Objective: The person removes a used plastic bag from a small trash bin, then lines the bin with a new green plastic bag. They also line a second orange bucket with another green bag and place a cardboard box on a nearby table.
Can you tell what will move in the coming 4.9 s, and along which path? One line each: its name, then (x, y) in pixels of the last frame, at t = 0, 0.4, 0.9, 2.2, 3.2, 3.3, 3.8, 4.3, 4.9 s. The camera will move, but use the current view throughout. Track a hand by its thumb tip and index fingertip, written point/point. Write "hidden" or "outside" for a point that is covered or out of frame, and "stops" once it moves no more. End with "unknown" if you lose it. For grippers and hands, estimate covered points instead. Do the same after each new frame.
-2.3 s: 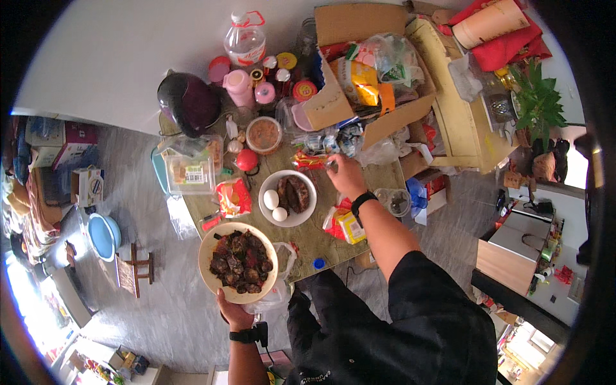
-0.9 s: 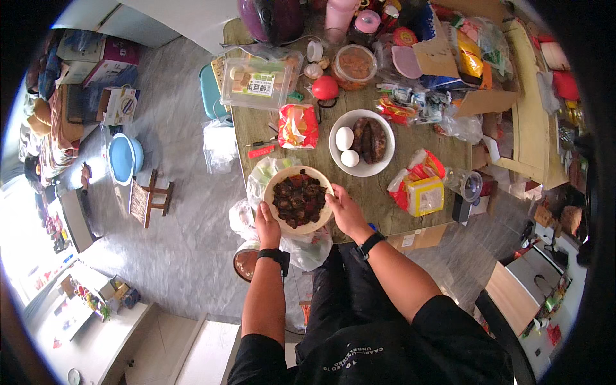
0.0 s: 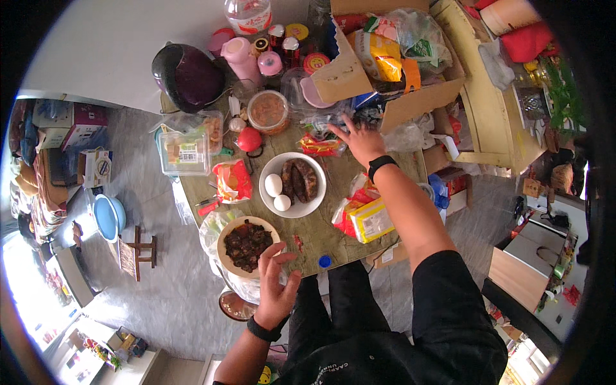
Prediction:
clear plastic bag: (409, 136) (409, 136) (409, 136) (409, 136) (390, 151) (392, 153) (394, 157) (395, 159) (404, 152)
crumpled silver wrapper: hidden (340, 125) (333, 146) (367, 78) (375, 81) (375, 81) (375, 81) (375, 81) hidden
crumpled silver and blue wrappers: hidden hidden (371, 112) (371, 112) (369, 122) (370, 123) (368, 124) (360, 137) (387, 74)
left hand: (298, 273)/(293, 258) (333, 184)/(329, 165) (323, 153)/(323, 130) (367, 91)/(364, 82) (372, 147)/(375, 127) (376, 144)/(381, 124) (377, 143)/(378, 127) (375, 158)/(370, 137) (405, 104)/(390, 76)
right hand: (360, 138)/(332, 122) (346, 145)/(329, 130) (341, 157)/(347, 131) (399, 110)/(396, 101) (390, 158)/(389, 148) (390, 158)/(390, 149) (398, 157)/(392, 137) (400, 160)/(398, 138) (412, 152)/(408, 134)

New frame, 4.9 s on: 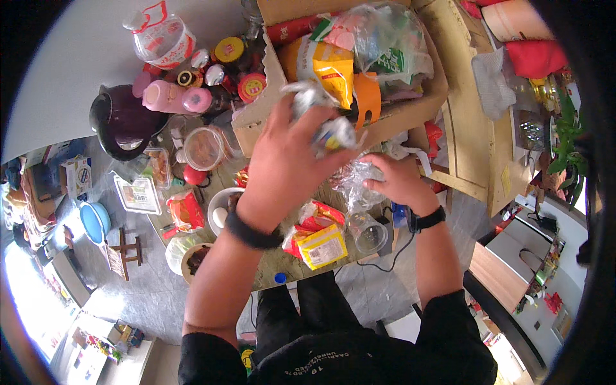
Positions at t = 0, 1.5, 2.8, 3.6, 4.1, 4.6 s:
clear plastic bag: (358, 183) (268, 278) (252, 294) (247, 315) hidden hidden
crumpled silver and blue wrappers: (322, 116) (306, 124) hidden hidden hidden hidden
left hand: (345, 155)/(328, 117) (269, 292)/(267, 275) (256, 319)/(233, 290) (242, 307)/(226, 304) (205, 306)/(196, 300) (197, 227)/(186, 203)
right hand: (368, 183)/(366, 162) (289, 274)/(291, 257) (269, 293)/(264, 282) (267, 347)/(254, 334) (253, 289)/(251, 278) (217, 229)/(212, 212)

